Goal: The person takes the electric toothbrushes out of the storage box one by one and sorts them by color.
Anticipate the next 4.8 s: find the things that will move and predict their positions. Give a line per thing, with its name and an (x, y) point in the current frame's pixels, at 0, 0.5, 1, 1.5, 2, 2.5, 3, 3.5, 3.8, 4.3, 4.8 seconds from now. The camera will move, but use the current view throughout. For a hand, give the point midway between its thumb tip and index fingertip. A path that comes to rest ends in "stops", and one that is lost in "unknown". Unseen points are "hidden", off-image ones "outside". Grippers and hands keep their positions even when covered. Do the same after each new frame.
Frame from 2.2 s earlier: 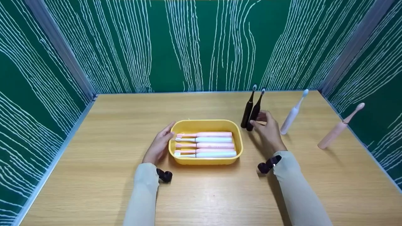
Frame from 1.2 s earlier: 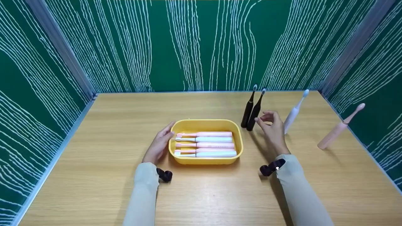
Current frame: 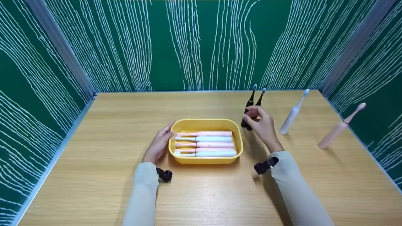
right hand: (253, 111) (242, 112) (231, 114) (224, 120) (223, 126) (224, 129) (225, 131) stops

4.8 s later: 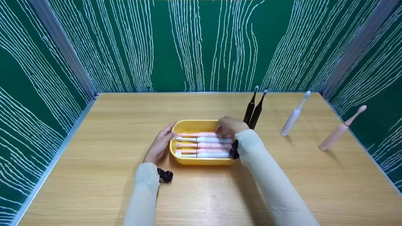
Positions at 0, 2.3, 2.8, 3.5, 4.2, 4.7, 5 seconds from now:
pink electric toothbrush: (207, 134) (208, 134) (209, 134) (209, 134) (208, 131) (206, 125) (208, 121)
right hand: (226, 133) (227, 132) (230, 132) (231, 132) (231, 129) (228, 128) (230, 124)

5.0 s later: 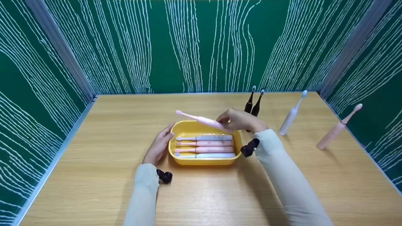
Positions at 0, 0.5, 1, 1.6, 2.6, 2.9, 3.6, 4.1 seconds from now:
pink electric toothbrush: (206, 121) (212, 114) (223, 110) (247, 108) (288, 110) (301, 113) (321, 121) (331, 127)
right hand: (228, 124) (232, 120) (241, 118) (260, 118) (296, 122) (306, 124) (324, 133) (334, 137)

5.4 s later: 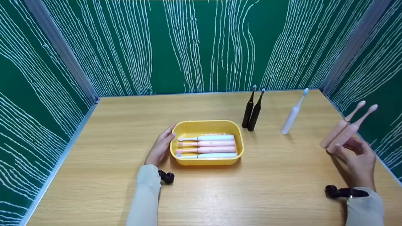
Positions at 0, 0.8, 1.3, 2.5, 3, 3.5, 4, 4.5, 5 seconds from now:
right hand: (350, 139) (349, 140) (348, 140) (364, 138) (361, 131) (337, 124) (304, 120) (281, 118) (259, 116)

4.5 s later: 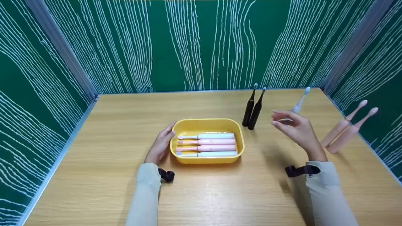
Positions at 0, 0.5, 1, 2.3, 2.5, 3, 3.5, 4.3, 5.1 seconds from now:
right hand: (282, 117) (260, 114) (237, 117) (218, 130) (218, 131) (219, 136) (221, 135) stops

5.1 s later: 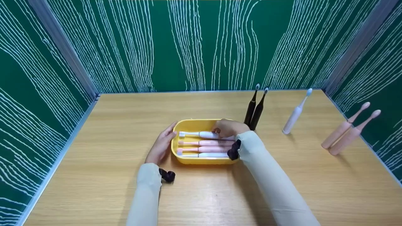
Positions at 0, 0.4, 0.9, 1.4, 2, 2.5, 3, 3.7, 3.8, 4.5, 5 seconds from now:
white electric toothbrush: (209, 135) (208, 133) (208, 128) (210, 122) (218, 114) (233, 110) (253, 109) (278, 109) (280, 109) (294, 113) (297, 116)
right hand: (224, 134) (224, 132) (225, 128) (227, 124) (234, 119) (247, 116) (263, 115) (285, 116) (287, 117) (298, 120) (301, 122)

